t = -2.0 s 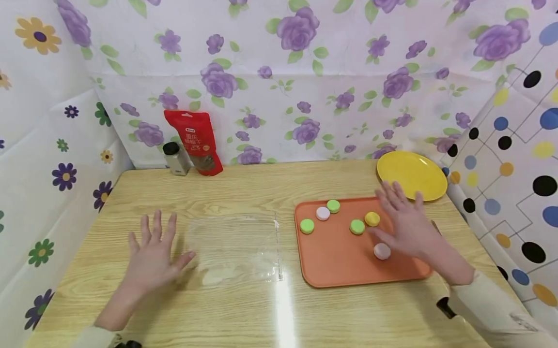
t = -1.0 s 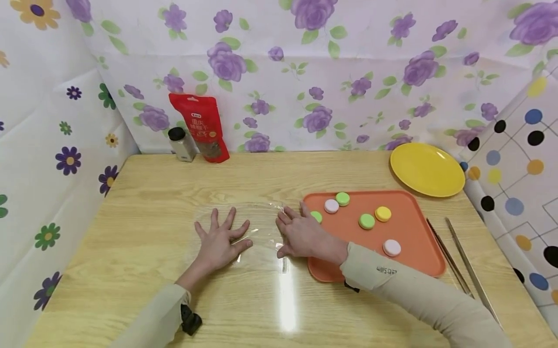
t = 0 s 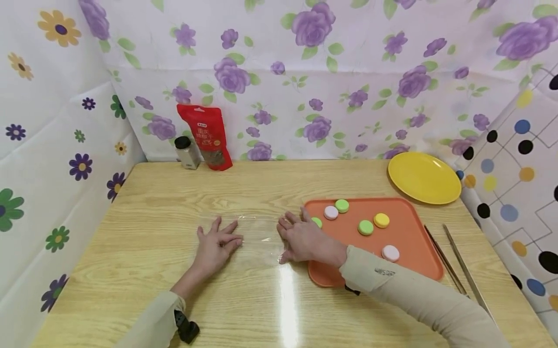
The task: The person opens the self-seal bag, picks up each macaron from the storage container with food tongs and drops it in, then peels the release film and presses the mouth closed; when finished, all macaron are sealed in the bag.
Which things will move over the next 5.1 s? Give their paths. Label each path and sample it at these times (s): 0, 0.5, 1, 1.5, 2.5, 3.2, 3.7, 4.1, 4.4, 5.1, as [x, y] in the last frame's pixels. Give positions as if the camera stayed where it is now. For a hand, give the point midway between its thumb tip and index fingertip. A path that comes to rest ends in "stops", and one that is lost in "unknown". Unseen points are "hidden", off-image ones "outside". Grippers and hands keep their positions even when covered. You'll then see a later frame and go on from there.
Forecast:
metal food tongs: [460, 270] [460, 270] [460, 270] [470, 280] [462, 280] [458, 281] [416, 261] [349, 236] [315, 232] [271, 236]
pale pink macaron: [391, 253] [391, 253] [391, 253] [391, 253] [391, 253] [392, 252] [355, 242] [295, 233] [262, 235] [228, 255]
right hand: [275, 241] [291, 233] [449, 238] [452, 256] [434, 265] [430, 266] [388, 253] [331, 234] [297, 231] [261, 237]

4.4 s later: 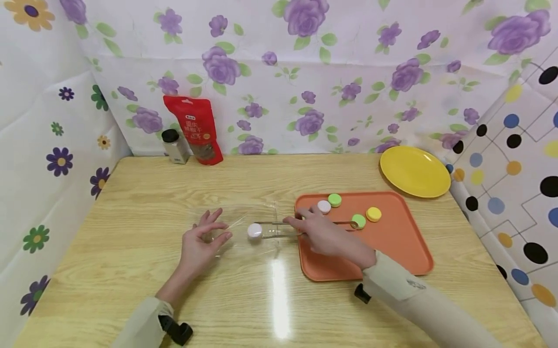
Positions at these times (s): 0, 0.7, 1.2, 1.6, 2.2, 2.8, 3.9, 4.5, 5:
metal food tongs: [308, 228] [264, 233] [259, 230] [275, 229] [387, 226] [436, 240] [430, 238] [432, 235] [385, 233]
pale pink macaron: [255, 231] [219, 251] hidden hidden hidden hidden hidden hidden hidden
yellow macaron: [373, 214] [373, 214] [373, 214] [373, 214] [373, 214] [373, 214] [374, 215] [374, 211] [325, 221]
right hand: [290, 227] [253, 233] [249, 232] [267, 231] [367, 223] [414, 231] [406, 230] [406, 227] [361, 230]

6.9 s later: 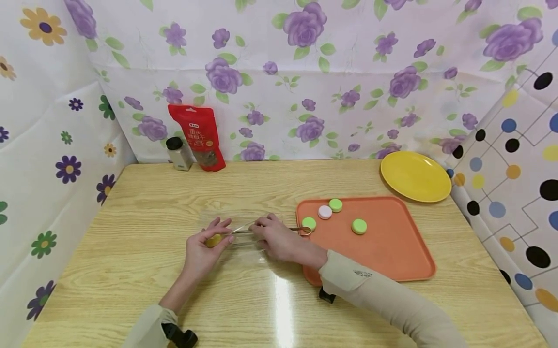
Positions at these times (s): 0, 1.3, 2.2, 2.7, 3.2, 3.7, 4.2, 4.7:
metal food tongs: [264, 234] [392, 239] [419, 246] [415, 245] [414, 245] [393, 242] [336, 240] [295, 237]
green macaron: [359, 226] [359, 226] [359, 226] [360, 227] [360, 226] [337, 227] [282, 236] [243, 234]
right hand: [251, 235] [369, 231] [394, 237] [390, 237] [388, 237] [368, 236] [316, 236] [280, 234]

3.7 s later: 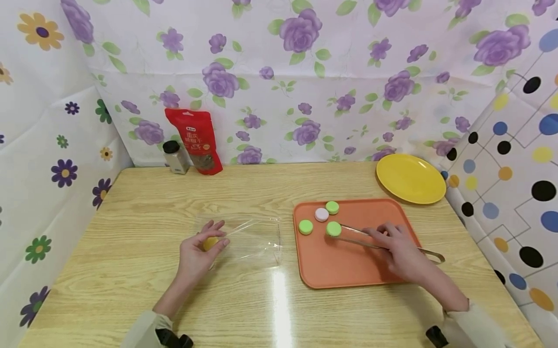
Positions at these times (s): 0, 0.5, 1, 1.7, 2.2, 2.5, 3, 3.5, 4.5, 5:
metal food tongs: [389, 244] [333, 242] [292, 239] [270, 240] [263, 239] [266, 238] [297, 240] [359, 237] [378, 235] [379, 235]
green macaron: [334, 229] [279, 238] [240, 237] [224, 229] stops
right hand: [364, 238] [313, 238] [277, 236] [256, 237] [251, 236] [254, 234] [283, 237] [339, 232] [360, 228] [359, 228]

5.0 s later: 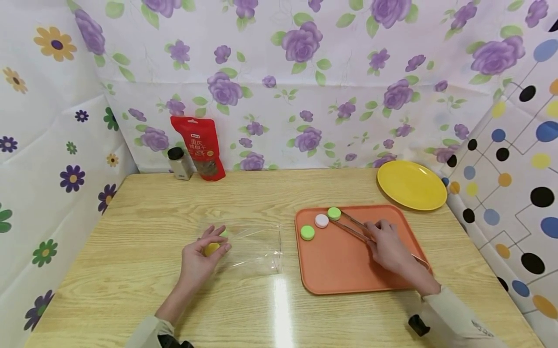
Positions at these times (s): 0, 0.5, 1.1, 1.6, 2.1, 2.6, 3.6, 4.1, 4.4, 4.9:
metal food tongs: [380, 240] [385, 242] [347, 252] [303, 251] [276, 253] [273, 252] [357, 239] [376, 240] [374, 240] [370, 240]
green macaron: [334, 214] [336, 213] [290, 238] [248, 251] [225, 259] stops
right hand: [360, 233] [364, 233] [326, 247] [286, 249] [261, 252] [258, 252] [336, 236] [357, 234] [353, 234] [348, 233]

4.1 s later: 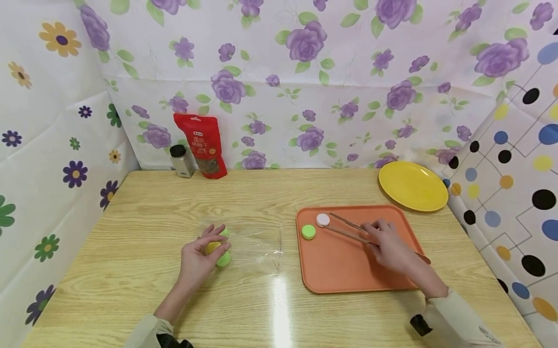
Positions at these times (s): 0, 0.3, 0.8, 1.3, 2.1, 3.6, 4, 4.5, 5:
metal food tongs: [377, 240] [375, 240] [371, 240] [362, 247] [304, 248] [284, 249] [313, 249] [354, 250] [365, 248]
pale pink macaron: [323, 220] [323, 220] [324, 220] [310, 230] [252, 243] [232, 244] stops
right hand: [358, 234] [354, 234] [349, 233] [340, 242] [286, 245] [269, 245] [297, 245] [335, 244] [345, 241]

